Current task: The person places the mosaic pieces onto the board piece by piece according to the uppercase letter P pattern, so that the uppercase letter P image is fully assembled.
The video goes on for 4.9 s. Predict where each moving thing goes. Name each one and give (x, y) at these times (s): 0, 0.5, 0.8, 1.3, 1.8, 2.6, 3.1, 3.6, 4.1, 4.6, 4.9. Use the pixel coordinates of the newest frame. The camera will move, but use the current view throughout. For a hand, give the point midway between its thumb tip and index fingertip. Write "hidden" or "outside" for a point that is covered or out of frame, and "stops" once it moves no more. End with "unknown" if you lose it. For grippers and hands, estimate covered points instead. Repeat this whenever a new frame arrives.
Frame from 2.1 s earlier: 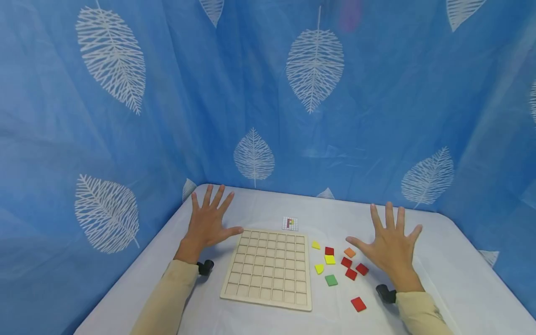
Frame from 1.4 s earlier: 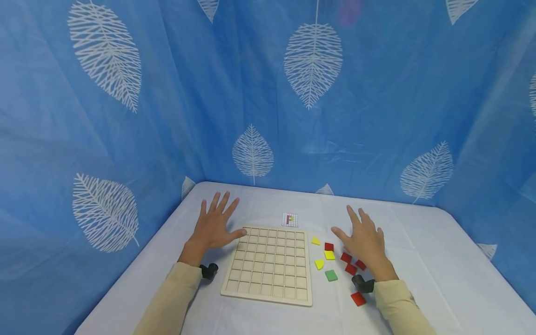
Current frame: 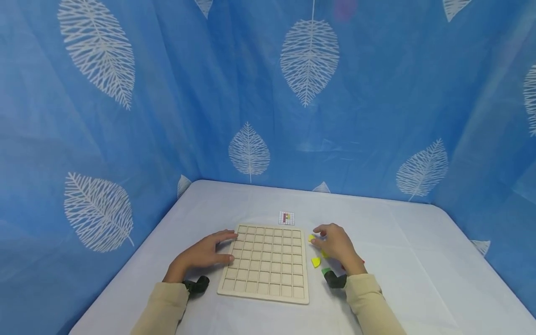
yellow quarter-circle tile: (312, 238) (311, 238) (311, 238) (311, 236) (301, 230) (285, 228) (278, 233) (277, 236) stops
right hand: (315, 238) (314, 242) (314, 242) (314, 240) (304, 232) (286, 232) (280, 236) (279, 240) stops

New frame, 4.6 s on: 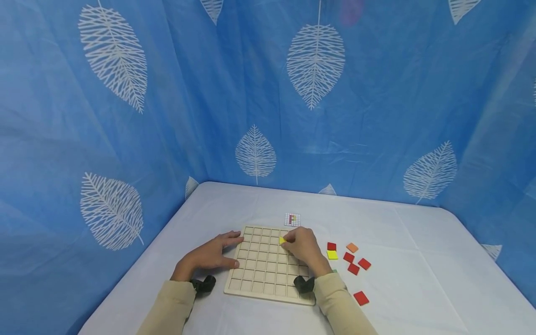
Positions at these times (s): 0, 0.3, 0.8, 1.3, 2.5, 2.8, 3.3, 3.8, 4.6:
right hand: (284, 243) (284, 243) (285, 238) (300, 230) (348, 226) (354, 234) (353, 246) stops

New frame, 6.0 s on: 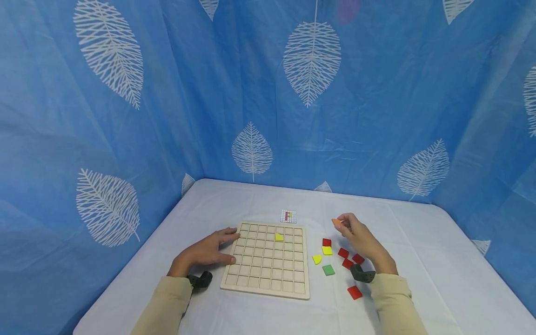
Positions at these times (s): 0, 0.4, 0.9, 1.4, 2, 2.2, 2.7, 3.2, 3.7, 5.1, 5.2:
orange square tile: (337, 222) (323, 219) (305, 218) (283, 218) (273, 226) (271, 228) (271, 233) stops
right hand: (338, 225) (326, 222) (306, 220) (285, 221) (273, 227) (272, 230) (273, 235) (272, 237) (271, 238) (278, 227) (280, 225)

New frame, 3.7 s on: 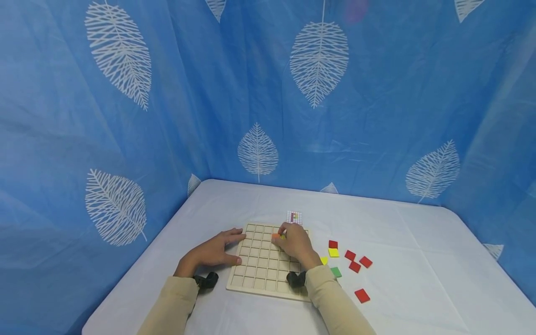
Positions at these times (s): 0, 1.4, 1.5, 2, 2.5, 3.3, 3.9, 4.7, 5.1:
right hand: (277, 239) (284, 229) (286, 226) (305, 218) (328, 221) (338, 232) (337, 244) stops

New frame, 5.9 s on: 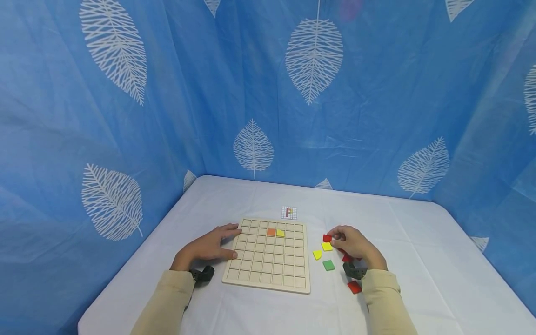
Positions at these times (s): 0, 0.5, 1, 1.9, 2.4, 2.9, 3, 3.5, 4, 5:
red square tile: (327, 238) (328, 236) (328, 232) (323, 224) (311, 219) (301, 210) (299, 209) (285, 212) (274, 214) (265, 222)
right hand: (332, 241) (333, 239) (332, 235) (327, 227) (316, 222) (305, 213) (303, 212) (288, 214) (278, 216) (268, 224)

